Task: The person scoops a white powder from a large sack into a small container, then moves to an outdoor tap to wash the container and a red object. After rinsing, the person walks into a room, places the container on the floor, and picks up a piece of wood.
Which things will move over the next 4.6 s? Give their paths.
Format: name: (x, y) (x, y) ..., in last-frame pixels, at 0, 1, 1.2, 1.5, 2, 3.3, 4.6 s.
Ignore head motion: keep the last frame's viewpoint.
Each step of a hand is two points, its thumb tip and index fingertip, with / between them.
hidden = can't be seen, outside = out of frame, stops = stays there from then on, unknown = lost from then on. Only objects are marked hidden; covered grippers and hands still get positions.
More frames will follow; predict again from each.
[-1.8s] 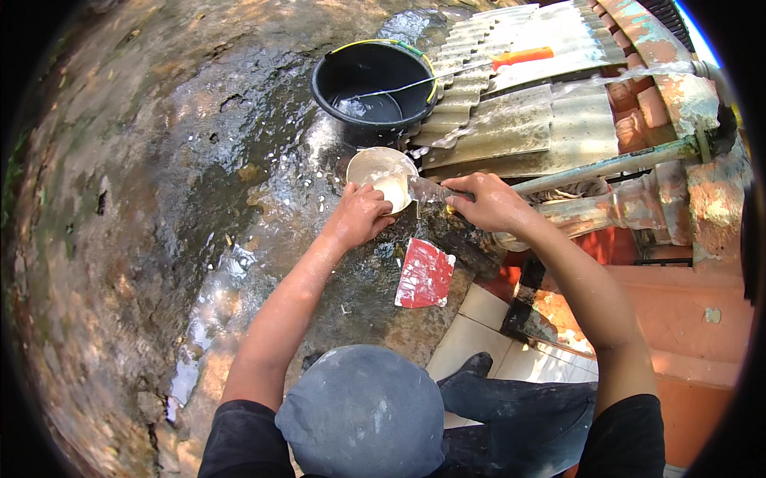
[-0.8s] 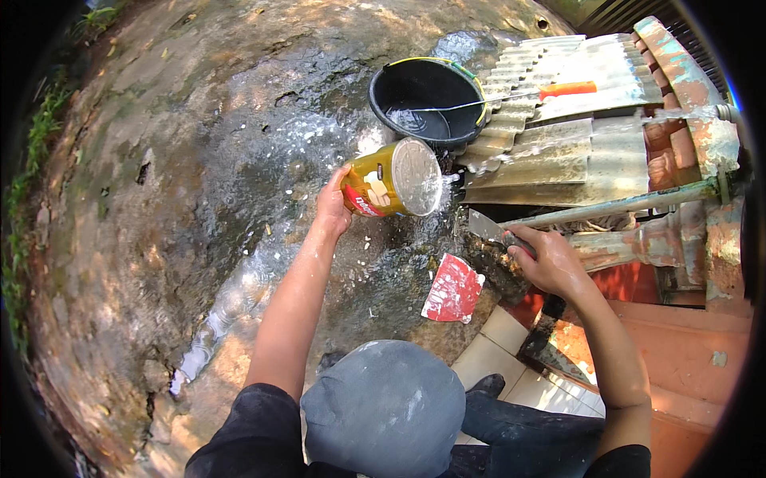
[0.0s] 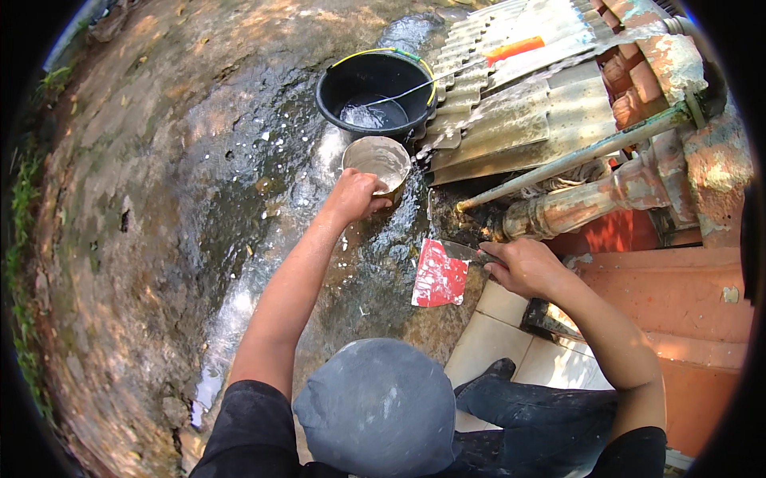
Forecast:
red plastic scraper: (439, 275) (442, 270) (438, 268) (437, 269) (441, 282) (353, 260) (363, 264)
metal putty knife: (472, 255) (473, 284) (465, 280) (463, 278) (497, 271) (420, 234) (395, 262)
left hand: (387, 205)/(381, 191) (453, 321)/(456, 279) (448, 318)/(452, 279) (443, 314)/(454, 282) (449, 288)/(453, 249) (354, 286)/(350, 274) (370, 295)/(356, 276)
right hand: (494, 268)/(489, 248) (483, 312)/(480, 289) (461, 313)/(469, 289) (456, 304)/(465, 286) (504, 284)/(503, 272) (428, 260)/(429, 235) (401, 274)/(402, 269)

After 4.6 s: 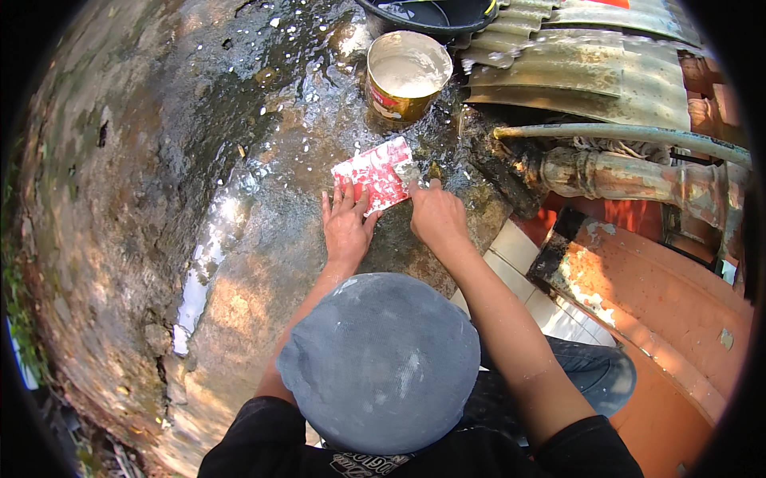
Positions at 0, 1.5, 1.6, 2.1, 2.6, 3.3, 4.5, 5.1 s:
red plastic scraper: (375, 176) (377, 173) (378, 174) (373, 175) (380, 175) (334, 179) (431, 73) (473, 87)
metal putty knife: (414, 179) (352, 180) (358, 187) (393, 200) (440, 169) (376, 191) (488, 152) (511, 176)
left hand: (378, 212)/(364, 188) (376, 221)/(363, 196) (374, 221)/(360, 196) (353, 206)/(355, 198) (363, 203)/(346, 157) (335, 190)/(337, 192) (444, 91)/(442, 81) (457, 71)/(447, 64)
right hand: (420, 195)/(420, 189) (356, 206)/(360, 195) (358, 208)/(360, 198) (405, 232)/(403, 209) (447, 196)/(448, 176) (387, 228)/(385, 203) (486, 178)/(496, 154) (521, 201)/(520, 184)

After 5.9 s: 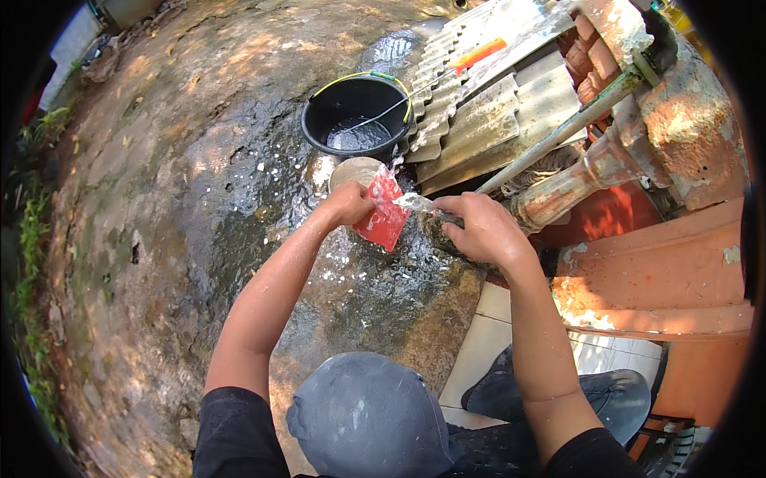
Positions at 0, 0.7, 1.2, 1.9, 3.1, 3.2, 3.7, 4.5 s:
yellow tin can: (354, 179) (354, 179) (354, 179) (354, 179) (350, 191) (361, 207) (316, 199) (342, 310)
red plastic scraper: (382, 210) (359, 234) (397, 194) (404, 180) (417, 212) (420, 213) (410, 243) (439, 239)
metal putty knife: (425, 207) (402, 185) (431, 159) (418, 216) (446, 199) (449, 197) (459, 200) (491, 208)
left hand: (373, 204)/(368, 205) (339, 222)/(334, 236) (388, 193)/(389, 204) (383, 176)/(373, 190) (375, 211)/(363, 209) (349, 200)/(346, 197) (278, 191)/(297, 197) (359, 381)/(373, 364)
right hand: (451, 226)/(442, 208) (432, 192)/(424, 177) (420, 205)/(429, 169) (418, 180)/(407, 185) (439, 215)/(429, 224) (439, 217)/(430, 222) (425, 231)/(421, 242) (478, 282)/(477, 277)

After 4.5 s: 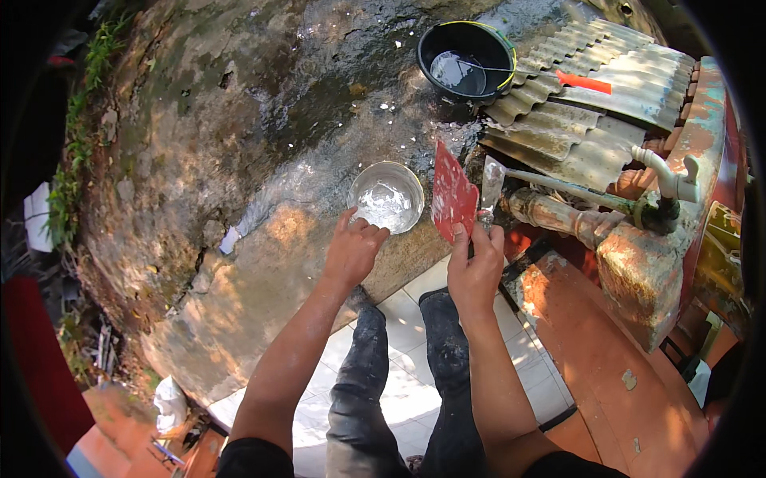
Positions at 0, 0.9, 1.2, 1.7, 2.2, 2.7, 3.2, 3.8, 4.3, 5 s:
yellow tin can: (387, 198) (383, 208) (358, 205) (352, 233) (350, 285) (305, 346) (308, 477) outside outside outside
red plastic scraper: (454, 195) (378, 218) (357, 199) (350, 226) (333, 262) (280, 330) outside outside outside outside
metal putty knife: (490, 198) (432, 185) (468, 196) (704, 132) (691, 141) (466, 324) (512, 360) (432, 414) (317, 412) hidden
white tap handle: (691, 168) (691, 168) (691, 168) (672, 168) (658, 168) (671, 175) hidden hidden hidden hidden
left hand: (371, 239)/(384, 234) (354, 254)/(372, 241) (341, 252)/(353, 243) (349, 274)/(352, 268) (336, 308)/(341, 300) (296, 373)/(292, 365) outside/(313, 475) outside outside outside
right hand: (457, 228)/(460, 225) (434, 237)/(426, 214) (461, 239)/(490, 188) (687, 151)/(702, 169) (686, 163)/(695, 174) (466, 354)/(492, 313) (515, 385)/(529, 362) (437, 430)/(459, 416) (322, 420)/(330, 412) (233, 455)/(233, 455)

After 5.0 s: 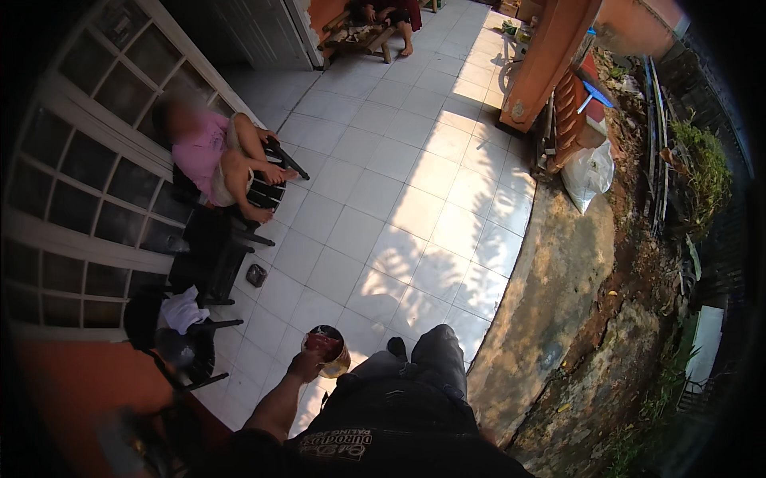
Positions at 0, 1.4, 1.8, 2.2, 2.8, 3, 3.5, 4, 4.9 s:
yellow tin can: (326, 350) (291, 11) (234, 31) (200, 31) (165, 53) (157, 53) (144, 55) (134, 59) (121, 76)
red plastic scraper: (322, 344) (290, 12) (230, 33) (196, 33) (162, 56) (155, 55) (143, 57) (133, 60) (119, 78)
metal putty knife: hidden (389, 60) (316, 33) (263, 35) (210, 43) (209, 44) (189, 48) (173, 53) hidden
left hand: (324, 366)/(325, 361) (295, 14)/(296, 12) (240, 29)/(238, 29) (203, 31)/(202, 31) (168, 51)/(167, 51) (160, 51)/(160, 51) (147, 53)/(147, 52) (137, 55)/(137, 55) (122, 75)/(121, 76)
right hand: (478, 422)/(476, 429) (386, 62)/(395, 65) (317, 33)/(322, 34) (284, 43)/(288, 41) (210, 45)/(212, 44) (209, 46)/(210, 45) (189, 49)/(190, 47) (173, 50)/(176, 49) (151, 60)/(153, 60)

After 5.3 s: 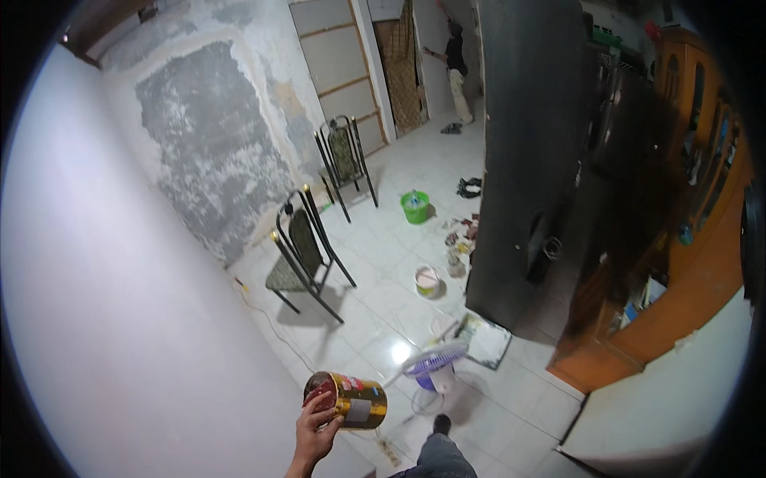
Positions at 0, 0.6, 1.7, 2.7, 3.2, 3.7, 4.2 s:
yellow tin can: (346, 402) (318, 303) (345, 215) (364, 169) (402, 155) (455, 186) (467, 208)
red plastic scraper: (320, 396) (303, 297) (341, 211) (362, 163) (402, 154) (453, 184) (467, 207)
metal putty knife: hidden (482, 326) hidden (429, 275) (428, 191) (449, 212) (464, 198)
left hand: (340, 421)/(338, 411) (315, 296)/(315, 289) (324, 198)/(329, 196) (355, 156)/(359, 152) (393, 140)/(396, 140) (446, 173)/(448, 174) (458, 199)/(460, 199)
right hand: outside (490, 328)/(492, 333) (409, 298)/(415, 306) (421, 273)/(428, 286) (422, 190)/(428, 195) (446, 208)/(445, 214) (457, 198)/(462, 200)

